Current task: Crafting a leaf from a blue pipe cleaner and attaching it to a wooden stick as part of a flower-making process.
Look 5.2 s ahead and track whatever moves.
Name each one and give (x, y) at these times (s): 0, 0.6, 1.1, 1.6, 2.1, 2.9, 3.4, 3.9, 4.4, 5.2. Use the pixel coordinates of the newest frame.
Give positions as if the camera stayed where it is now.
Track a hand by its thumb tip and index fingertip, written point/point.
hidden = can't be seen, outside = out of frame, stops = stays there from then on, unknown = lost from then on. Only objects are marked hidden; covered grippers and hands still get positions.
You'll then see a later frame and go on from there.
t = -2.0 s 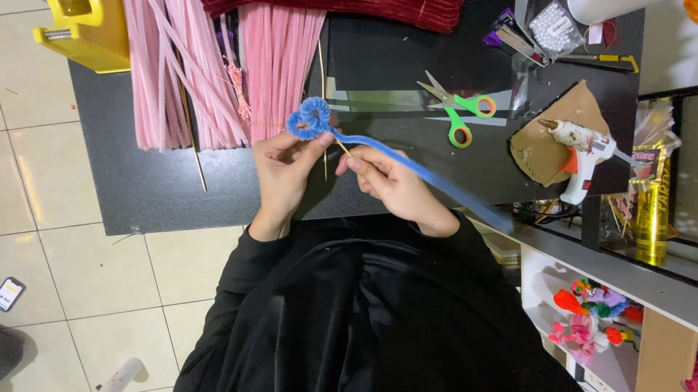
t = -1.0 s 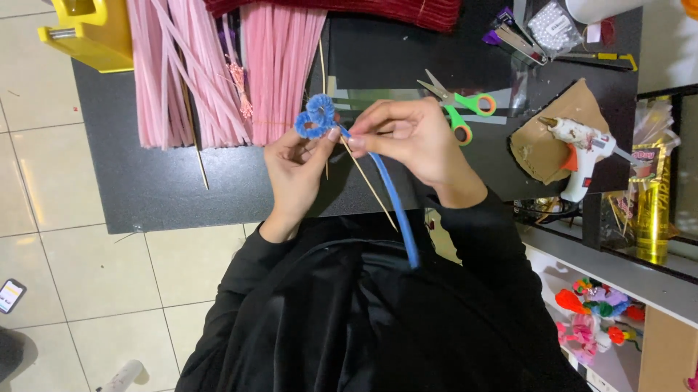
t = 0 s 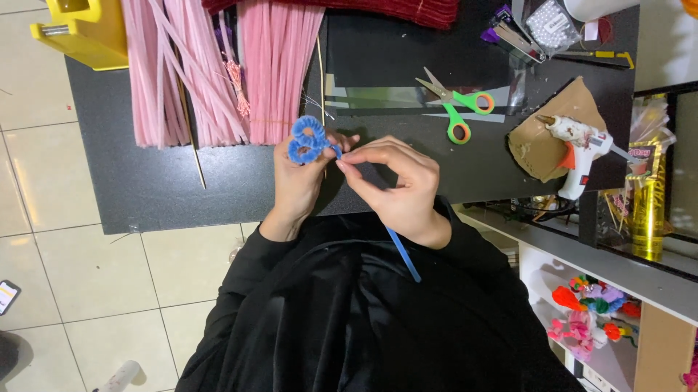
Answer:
blue pipe cleaner with looped leaves: (324, 145) (321, 142) (311, 134) (330, 132) (340, 132) (344, 125) stops
thin wooden stick: hidden (399, 213) (397, 157) (390, 191) (398, 193) (404, 172) (396, 175) (388, 177) (390, 178) (379, 174)
left hand: (340, 147)/(338, 143) (333, 143)/(330, 144) (322, 129)/(330, 133) (342, 135)/(339, 131) (355, 143)/(341, 125) (349, 140)/(328, 101) (348, 141)/(310, 101) (350, 143)/(306, 97) (351, 143)/(313, 91) (353, 138)/(343, 123)
right hand: (342, 162)/(343, 160) (344, 165)/(343, 164) (337, 159)/(332, 161) (363, 158)/(357, 147) (371, 146)/(368, 139) (375, 143)/(370, 141) (367, 151)/(363, 148) (367, 151)/(361, 146) (369, 147)/(360, 155) (362, 142)/(355, 143)

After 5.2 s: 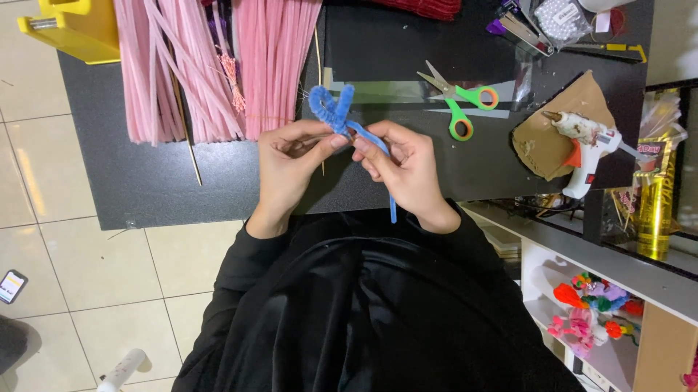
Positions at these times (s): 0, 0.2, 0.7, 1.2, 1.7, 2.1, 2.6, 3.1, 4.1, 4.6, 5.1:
blue pipe cleaner with looped leaves: (339, 125) (344, 120) (332, 118) (327, 111) (230, 86) (312, 97) (331, 105) (338, 114) (332, 130) (322, 146) (317, 155)
thin wooden stick: (376, 174) (377, 174) (382, 172) (413, 168) (479, 196) (374, 166) (389, 137) (381, 150) (381, 168) (381, 173) (386, 170)
left hand: (350, 137)/(340, 122) (343, 129)/(330, 109) (336, 126)/(328, 115) (325, 116)/(321, 106) (237, 97)/(238, 87) (314, 105)/(309, 88) (330, 112)/(327, 97) (331, 117)/(331, 100) (340, 142)/(323, 142) (348, 153)/(302, 149) (348, 158)/(300, 148)
right hand: (359, 141)/(352, 142) (358, 143)/(353, 142) (357, 152)/(350, 151) (380, 155)/(376, 145) (462, 196)/(452, 200) (350, 157)/(350, 142) (352, 118)/(350, 112) (346, 136)/(344, 135) (355, 152)/(346, 157) (348, 164)/(341, 165) (340, 172)/(339, 166)

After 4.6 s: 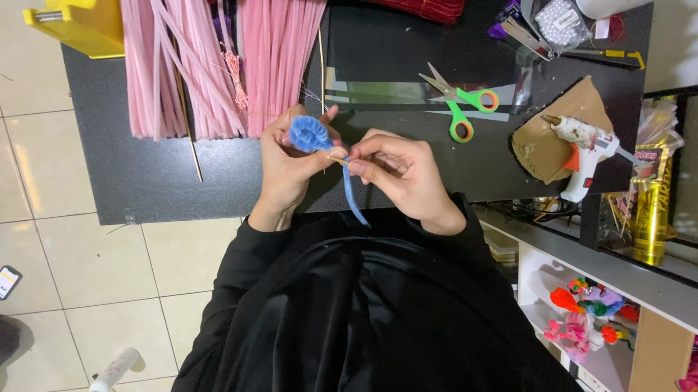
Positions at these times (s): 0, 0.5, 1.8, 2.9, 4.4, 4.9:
blue pipe cleaner with looped leaves: (324, 145) (318, 153) (330, 132) (336, 144) (300, 116) (304, 121)
thin wooden stick: (382, 172) (387, 170) (400, 135) (400, 135) (401, 133) (394, 132)
left hand: (350, 152)/(304, 148) (350, 157)/(303, 146) (356, 134)/(327, 126) (353, 141)/(340, 131) (312, 117)/(304, 105) (307, 118)/(296, 109)
right hand: (349, 163)/(343, 164) (341, 171)/(341, 164) (349, 160)/(351, 144) (343, 170)/(346, 154) (376, 131)/(370, 127) (367, 145)/(359, 135)

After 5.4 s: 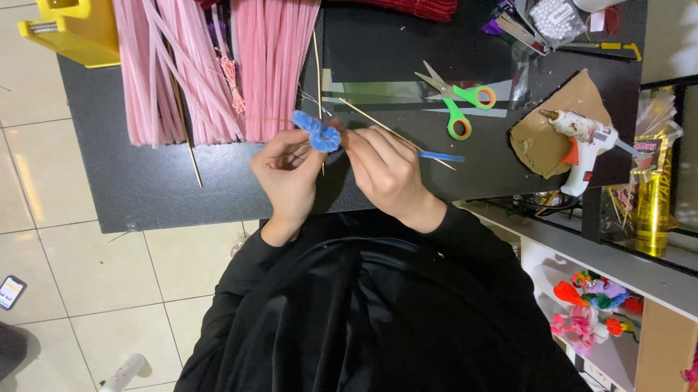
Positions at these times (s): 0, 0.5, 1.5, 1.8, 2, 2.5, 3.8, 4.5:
blue pipe cleaner with looped leaves: (327, 138) (308, 162) (300, 139) (311, 138) (321, 145) (320, 147) (318, 162) (313, 166)
left hand: (330, 137)/(315, 131) (311, 152)/(301, 156) (330, 139)/(308, 111) (336, 153)/(319, 110) (330, 143)/(324, 124) (326, 132)/(323, 128) (326, 165)/(330, 124) (335, 156)/(322, 145)
right hand: (347, 140)/(335, 137) (356, 138)/(345, 142) (343, 137)/(341, 123) (351, 137)/(350, 129) (348, 145)/(341, 139) (332, 167)/(329, 163) (342, 167)/(347, 163) (338, 166)/(340, 162)

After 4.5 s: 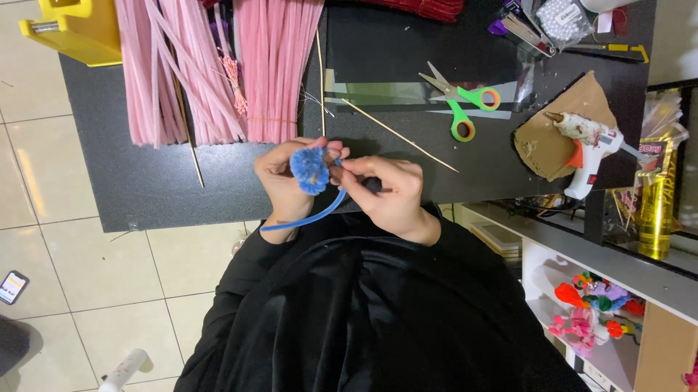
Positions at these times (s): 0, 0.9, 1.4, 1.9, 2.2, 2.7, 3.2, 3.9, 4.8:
blue pipe cleaner with looped leaves: (317, 167) (336, 139) (347, 134) (358, 139) (364, 146) (363, 145) (361, 143) (356, 153) (380, 141)
left hand: (339, 157)/(326, 146) (334, 141)/(327, 136) (338, 142)/(340, 137) (351, 154)/(348, 142) (357, 162)/(355, 149) (358, 163)/(354, 149) (354, 155)/(350, 142) (349, 155)/(360, 154) (380, 136)/(376, 116)
right hand: (342, 168)/(344, 164) (389, 134)/(395, 105) (361, 151)/(366, 135) (385, 145)/(380, 127) (385, 151)/(385, 134) (380, 146)/(391, 137) (386, 145)/(397, 129) (369, 133)/(368, 125) (396, 144)/(396, 129)

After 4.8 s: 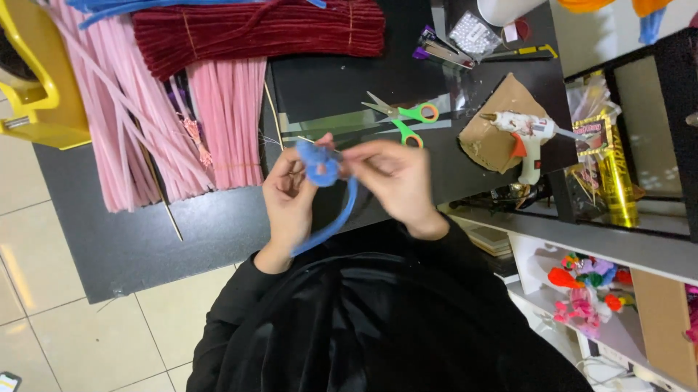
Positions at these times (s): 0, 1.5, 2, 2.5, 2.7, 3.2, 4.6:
blue pipe cleaner with looped leaves: (328, 166) (617, 89) (326, 175) (317, 184) (318, 194) (312, 200) (326, 204)
left hand: (326, 162)/(320, 145) (314, 176)/(322, 174) (319, 183)/(327, 172) (318, 190)/(327, 194) (320, 193)/(327, 203) (308, 195)/(318, 202) (323, 211)/(328, 215)
right hand: (343, 166)/(339, 153) (581, 81)/(595, 63) (332, 197)/(328, 193) (326, 192)/(321, 132) (319, 195)/(311, 193) (316, 198)/(308, 195) (318, 217)/(310, 209)

